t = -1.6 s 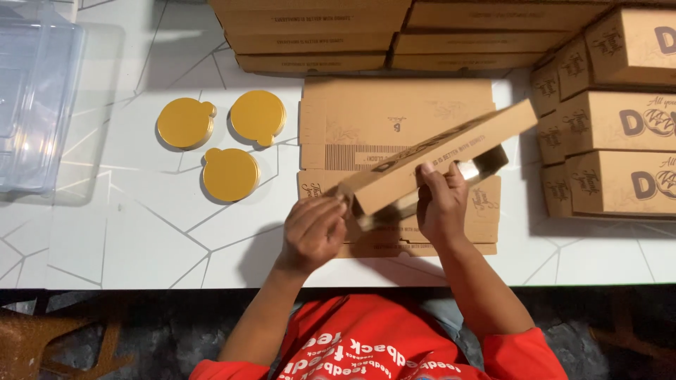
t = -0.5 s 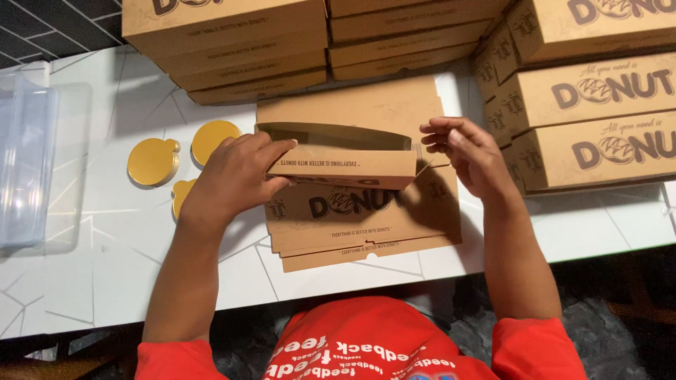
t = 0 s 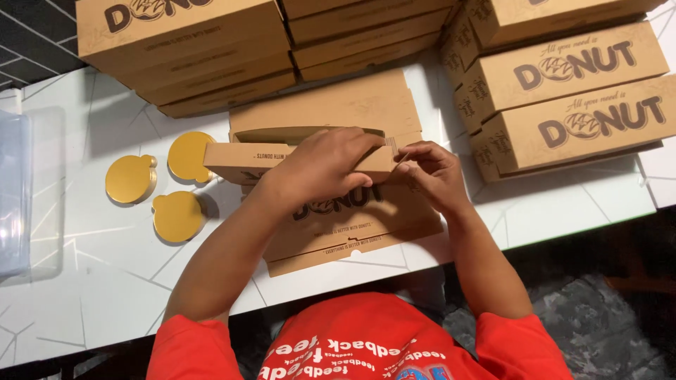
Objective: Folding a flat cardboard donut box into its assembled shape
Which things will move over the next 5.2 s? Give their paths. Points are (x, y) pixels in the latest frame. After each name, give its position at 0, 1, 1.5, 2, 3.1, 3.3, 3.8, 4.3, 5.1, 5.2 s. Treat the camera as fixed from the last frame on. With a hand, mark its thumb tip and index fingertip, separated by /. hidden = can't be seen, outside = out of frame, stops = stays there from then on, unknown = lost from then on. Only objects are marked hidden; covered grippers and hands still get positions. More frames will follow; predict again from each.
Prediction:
brown cardboard donut box: (301, 158) (306, 155) (304, 155) (304, 156) (304, 159) (303, 158) (302, 161) (294, 162) (309, 147) (311, 148)
left hand: (370, 186)/(380, 142) (383, 191)/(395, 153) (377, 194)/(397, 153) (375, 200)/(393, 159) (373, 200)/(392, 156) (374, 203)/(395, 162) (372, 203)/(393, 156) (378, 210)/(379, 165) (273, 149)/(248, 111) (263, 153)/(231, 109)
right hand: (400, 171)/(403, 154) (401, 173)/(407, 174) (400, 175)/(403, 173) (401, 179)/(402, 177) (398, 178)/(400, 176) (398, 183)/(399, 180) (397, 180)/(397, 179) (387, 184)/(387, 185) (382, 169)/(383, 135) (386, 169)/(390, 136)

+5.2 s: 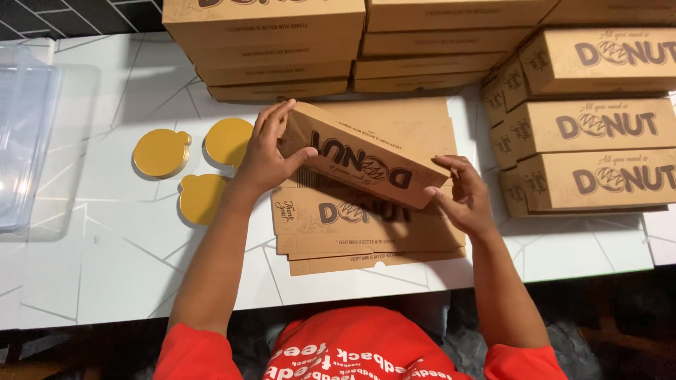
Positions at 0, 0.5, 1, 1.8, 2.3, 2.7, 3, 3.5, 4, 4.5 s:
brown cardboard donut box: (361, 156) (364, 166) (365, 172) (357, 187) (358, 171) (354, 176) (354, 179) stops
left hand: (315, 153)/(293, 105) (311, 167)/(292, 142) (298, 178)/(288, 140) (292, 206)/(276, 180) (299, 165)/(279, 146) (304, 141)/(291, 133) (308, 163)/(295, 136) (304, 143)/(294, 149) (305, 139)/(295, 148) (311, 153)/(301, 163)
right hand: (427, 189)/(438, 159) (435, 194)/(444, 162) (437, 194)/(445, 164) (427, 219)/(444, 201) (427, 185)/(433, 163) (419, 169)/(420, 150) (414, 186)/(412, 161) (413, 186)/(413, 163) (410, 186)/(408, 161) (411, 179)/(407, 156)

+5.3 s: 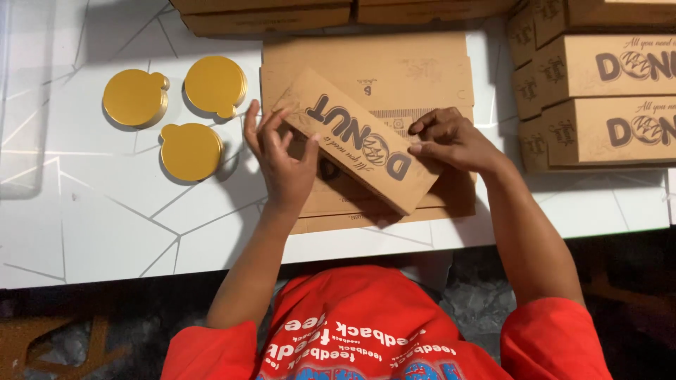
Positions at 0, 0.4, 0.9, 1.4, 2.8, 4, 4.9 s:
brown cardboard donut box: (359, 140) (381, 121) (374, 127) (358, 123) (364, 128) (366, 126) (370, 114)
left hand: (317, 137)/(290, 115) (381, 136)/(359, 86) (337, 183)/(355, 132) (347, 169)/(336, 96) (307, 163)/(305, 129) (320, 166)/(314, 126) (313, 153)/(305, 121)
right hand: (414, 151)/(427, 160) (393, 180)/(401, 175) (432, 156)/(438, 156) (368, 163)/(367, 105) (421, 155)/(431, 122) (405, 153)/(422, 114) (451, 128)/(464, 101)

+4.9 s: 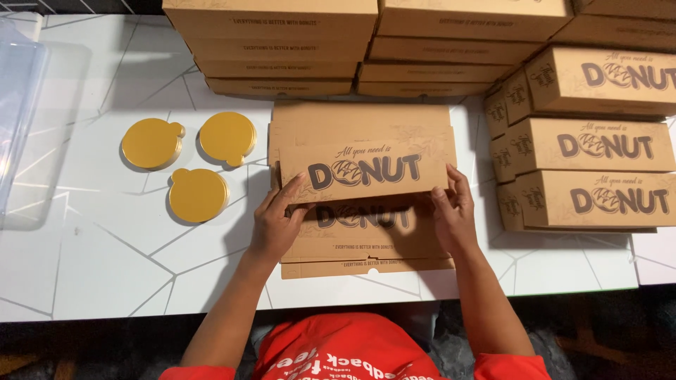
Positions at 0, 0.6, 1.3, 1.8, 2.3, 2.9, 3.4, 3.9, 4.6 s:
brown cardboard donut box: (364, 171) (585, 140) (592, 137) (599, 134) stops
flat cardboard donut box blank: (363, 182) (363, 182) (363, 182) (363, 182) (365, 182) (376, 191) (380, 150) (366, 185) (368, 181)
left hand: (310, 202)/(306, 173) (316, 218)/(318, 204) (325, 270)/(333, 217) (328, 269)/(328, 220) (331, 268)/(326, 226) (280, 228)/(292, 222) (267, 189)/(266, 188) (291, 194)/(260, 154) (337, 269)/(340, 227)
right hand: (436, 186)/(447, 163) outside/(672, 171) unknown

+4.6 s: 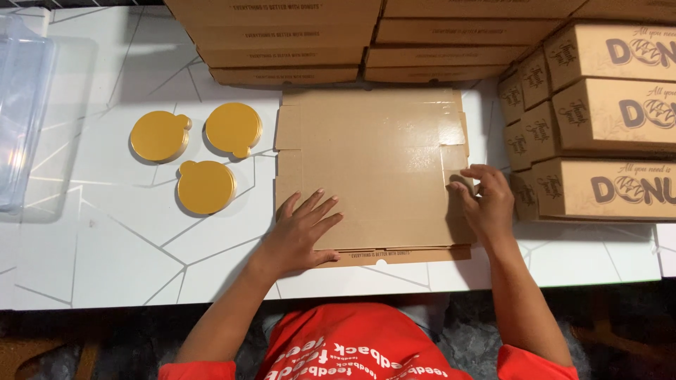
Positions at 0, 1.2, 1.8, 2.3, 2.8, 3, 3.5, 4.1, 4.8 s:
flat cardboard donut box blank: (372, 169) (372, 166) (371, 166) (371, 167) (372, 168) (373, 168) (372, 163) (373, 156) (372, 155)
left hand: (341, 258)/(344, 216) (307, 208)/(270, 183) (307, 215)/(274, 185) (332, 253)/(325, 227) (337, 253)/(345, 233) (345, 240)/(344, 230) (325, 232)/(326, 224) (339, 206)/(354, 185) (374, 253)/(364, 205)
right hand: (455, 182)/(465, 175) (446, 199)/(480, 170) (447, 203)/(464, 180) (400, 255)/(400, 224) (404, 235)/(401, 230) (401, 236)/(401, 231) (434, 225)/(431, 222) (429, 207)/(423, 193) (381, 231)/(379, 199)

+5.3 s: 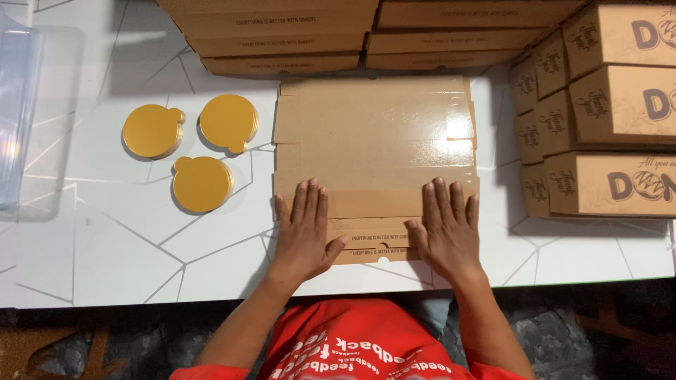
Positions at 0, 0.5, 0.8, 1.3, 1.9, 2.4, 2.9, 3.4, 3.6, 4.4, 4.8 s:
flat cardboard donut box blank: (376, 148) (375, 148) (376, 148) (374, 147) (374, 145) (370, 192) (369, 179) stops
left hand: (350, 237)/(327, 191) (346, 229)/(344, 187) (324, 231)/(314, 188) (353, 231)/(355, 191) (337, 201)/(344, 194) (321, 253)/(340, 235) (323, 211)/(308, 213) (349, 212)/(337, 170) (355, 213)/(346, 174) (327, 212)/(310, 174) (357, 208)/(351, 168)
right hand: (408, 220)/(426, 187) (401, 221)/(408, 187) (418, 221)/(436, 185) (395, 225)/(396, 191) (426, 197)/(415, 175) (446, 244)/(420, 225) (445, 214)/(434, 206) (433, 193)/(439, 166) (392, 200)/(394, 171) (414, 206)/(426, 172) (372, 210)/(374, 175)

